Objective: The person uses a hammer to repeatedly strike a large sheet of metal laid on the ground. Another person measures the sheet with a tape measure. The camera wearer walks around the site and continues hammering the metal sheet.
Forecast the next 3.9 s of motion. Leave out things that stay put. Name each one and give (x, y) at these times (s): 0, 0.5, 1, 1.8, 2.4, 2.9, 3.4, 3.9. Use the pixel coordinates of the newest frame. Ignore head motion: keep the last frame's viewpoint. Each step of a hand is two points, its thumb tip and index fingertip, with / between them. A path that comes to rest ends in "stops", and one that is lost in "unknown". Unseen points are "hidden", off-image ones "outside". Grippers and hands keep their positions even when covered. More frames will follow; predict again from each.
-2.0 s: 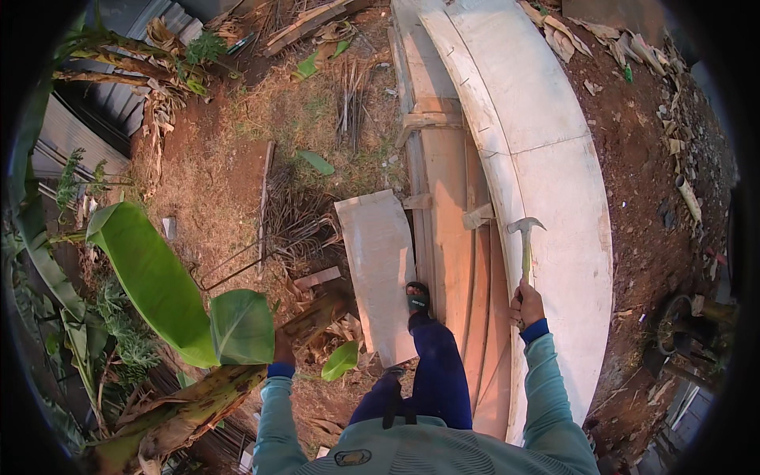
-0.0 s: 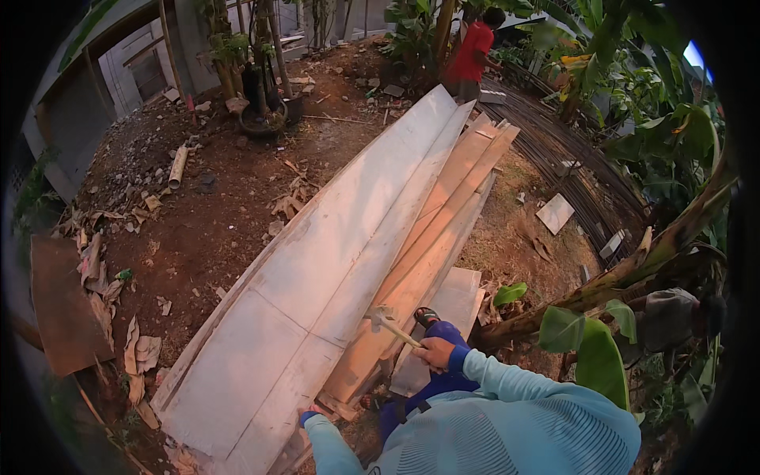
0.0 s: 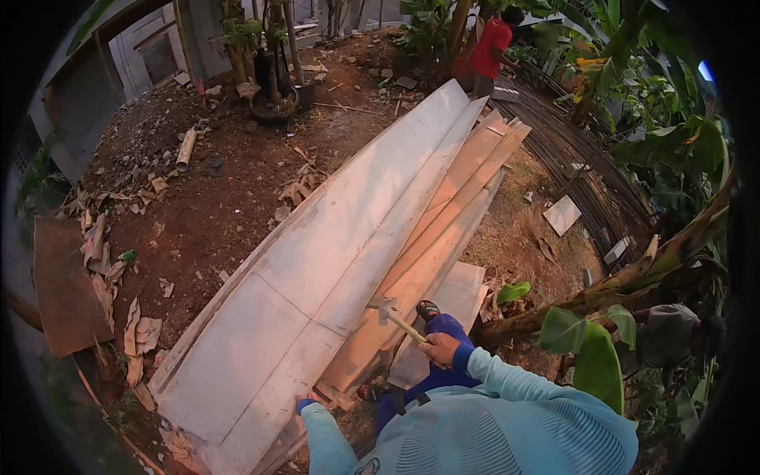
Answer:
claw hammer with wooden handle: (403, 324) (333, 252) (309, 296) (356, 319) (308, 298) (322, 297) (271, 301) (276, 368)
left hand: (290, 395)/(299, 391) (297, 390)/(304, 393) (302, 388)/(309, 397) (303, 382)/(310, 389) (307, 384)/(311, 392) (307, 381)/(313, 384) (286, 411)/(297, 405) (284, 414)/(292, 412)
right hand: (418, 344)/(422, 350) (355, 292)/(361, 293) (339, 318)/(347, 311) (372, 325)/(381, 323) (335, 319)/(349, 325) (346, 322)/(356, 326) (300, 325)/(313, 335) (310, 384)/(321, 381)

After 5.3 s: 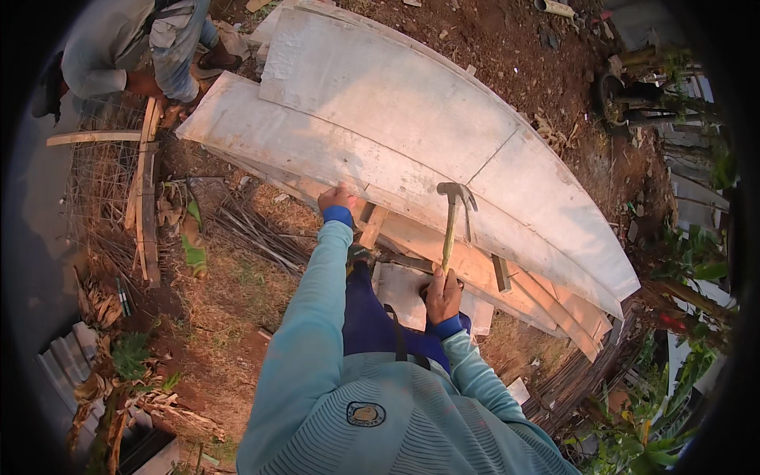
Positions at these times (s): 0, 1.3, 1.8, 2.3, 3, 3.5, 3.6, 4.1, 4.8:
claw hammer with wooden handle: (450, 232) (430, 192) (406, 132) (378, 148) (496, 292) (425, 374) (406, 376) (494, 364) (523, 312)
left hand: (341, 183)/(347, 190) (334, 178)/(338, 185) (333, 179)/(341, 191) (334, 182)/(341, 191) (335, 203)/(338, 214) (404, 223)/(397, 222) (412, 223)/(405, 223) (478, 309)/(466, 309) (530, 315)/(528, 317)
right hand: (436, 271)/(433, 277) (414, 238)/(412, 249) (396, 181)/(396, 193) (379, 187)/(386, 200) (483, 319)/(473, 328) (415, 370)/(404, 369) (397, 365)/(392, 366) (474, 372)/(465, 374) outside

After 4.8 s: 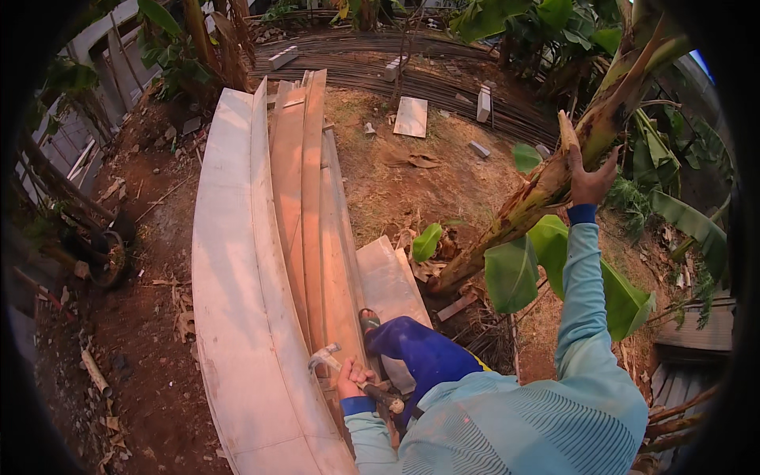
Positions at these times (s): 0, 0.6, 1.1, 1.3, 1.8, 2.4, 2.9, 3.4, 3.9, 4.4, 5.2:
claw hammer with wooden handle: (350, 376) (330, 287) (322, 264) (309, 270) (312, 222) (329, 169) (348, 144) (363, 135) (338, 128) (359, 122) (332, 136)
left hand: (346, 359)/(349, 361) (328, 269)/(330, 271) (321, 240)/(325, 242) (310, 251)/(313, 253) (316, 207)/(320, 210) (337, 167)/(338, 167) (355, 146)/(355, 145) (372, 134)/(372, 133) (348, 129)/(346, 127) (369, 124)/(367, 121) (336, 134)/(337, 132)
right hand: (574, 147)/(617, 150) (578, 136)/(613, 144) (578, 152)/(616, 162) (576, 151)/(613, 162) (577, 157)/(614, 168) (574, 169)/(608, 191) (591, 194)/(605, 209) (513, 221)/(505, 236) (436, 115)/(438, 120) (384, 183)/(380, 191) (409, 173)/(406, 177)

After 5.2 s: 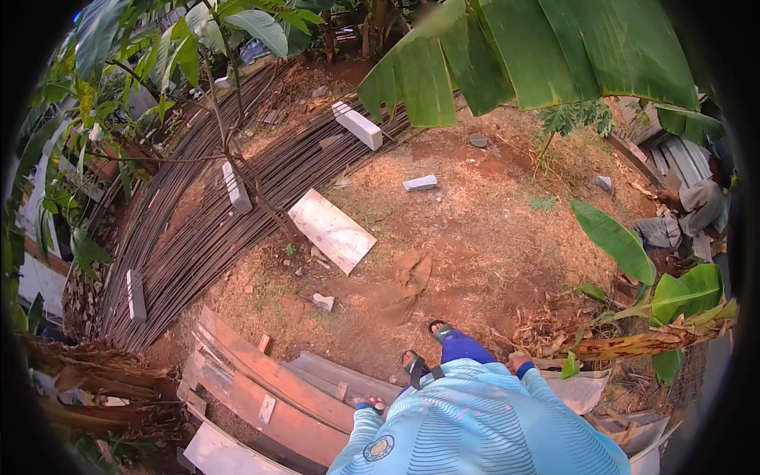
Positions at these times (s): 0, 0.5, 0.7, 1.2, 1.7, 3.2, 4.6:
claw hammer with wooden handle: (372, 404) (381, 403) (378, 399) (373, 410) (374, 403) (379, 396) (373, 336)
left hand: (367, 395)/(369, 395) (375, 395)/(378, 394) (375, 392)/(377, 390) (374, 401)/(377, 402) (377, 393)/(380, 397) (380, 392)/(383, 397) (362, 327)/(374, 328)
right hand: (510, 355)/(508, 359) (498, 349)/(500, 353) (501, 355)/(504, 357) (499, 361)/(500, 362) (503, 384)/(506, 384) (503, 351)/(501, 355) (381, 330)/(389, 337)

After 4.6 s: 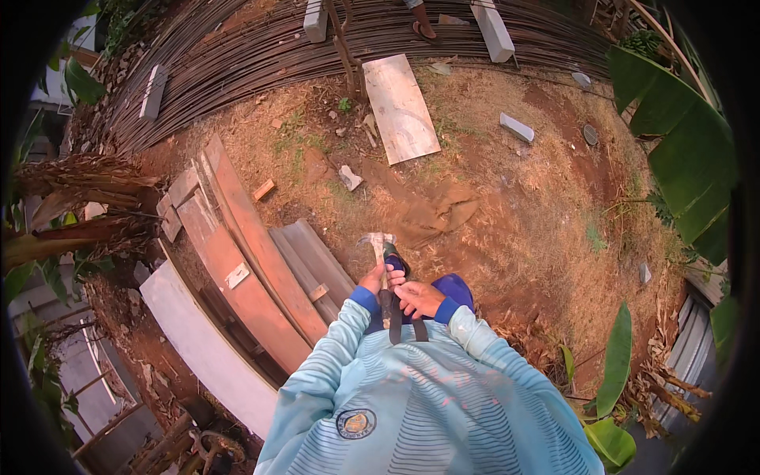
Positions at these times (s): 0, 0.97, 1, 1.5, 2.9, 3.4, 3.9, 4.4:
claw hammer with wooden handle: (384, 275) (414, 182) (414, 178) (405, 143) (399, 139) (401, 136) (398, 126) (427, 121)
left hand: (379, 260)/(390, 267) (366, 246)/(367, 246) (364, 247)/(365, 247) (356, 230)/(355, 232) (407, 140)/(416, 137) (406, 138)/(414, 138) (402, 119)/(412, 113) (423, 138)/(433, 141)
right hand: (398, 290)/(400, 296) (422, 191)/(425, 195) (421, 184)/(423, 188) (406, 149)/(409, 151) (404, 134)/(405, 132) (404, 131)/(406, 132) (401, 112)/(403, 116) (435, 122)/(435, 121)

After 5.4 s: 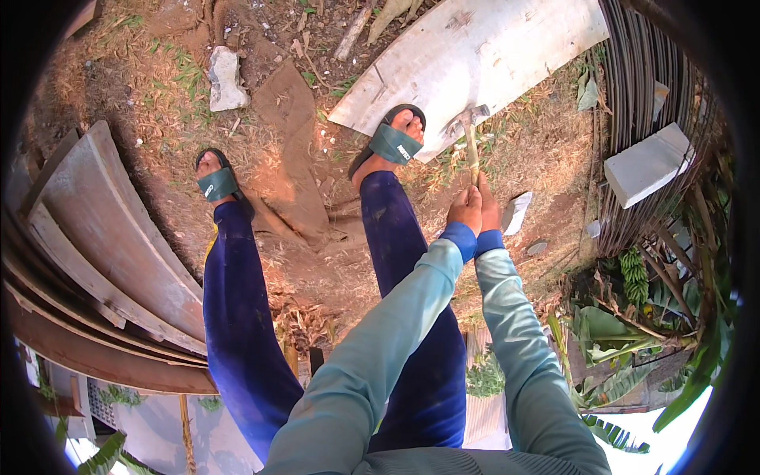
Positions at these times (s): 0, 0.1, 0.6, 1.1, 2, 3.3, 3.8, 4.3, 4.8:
claw hammer with wooden handle: (471, 148) (473, 141) (503, 116) (487, 115) (522, 99) outside outside outside outside
left hand: (476, 185)/(477, 187) (492, 166)/(496, 176) (541, 127)/(550, 136) (429, 155)/(433, 158) (361, 175)/(370, 171) (323, 195)/(337, 183) (314, 177)/(330, 164) (315, 171)/(331, 157) (326, 163)/(339, 146)
right hand: (473, 190)/(481, 171) (486, 173)/(488, 158) (535, 122)/(529, 129) (486, 157)/(493, 147) (488, 120)/(488, 127) outside/(560, 6) (586, 5)/(578, 11) outside outside

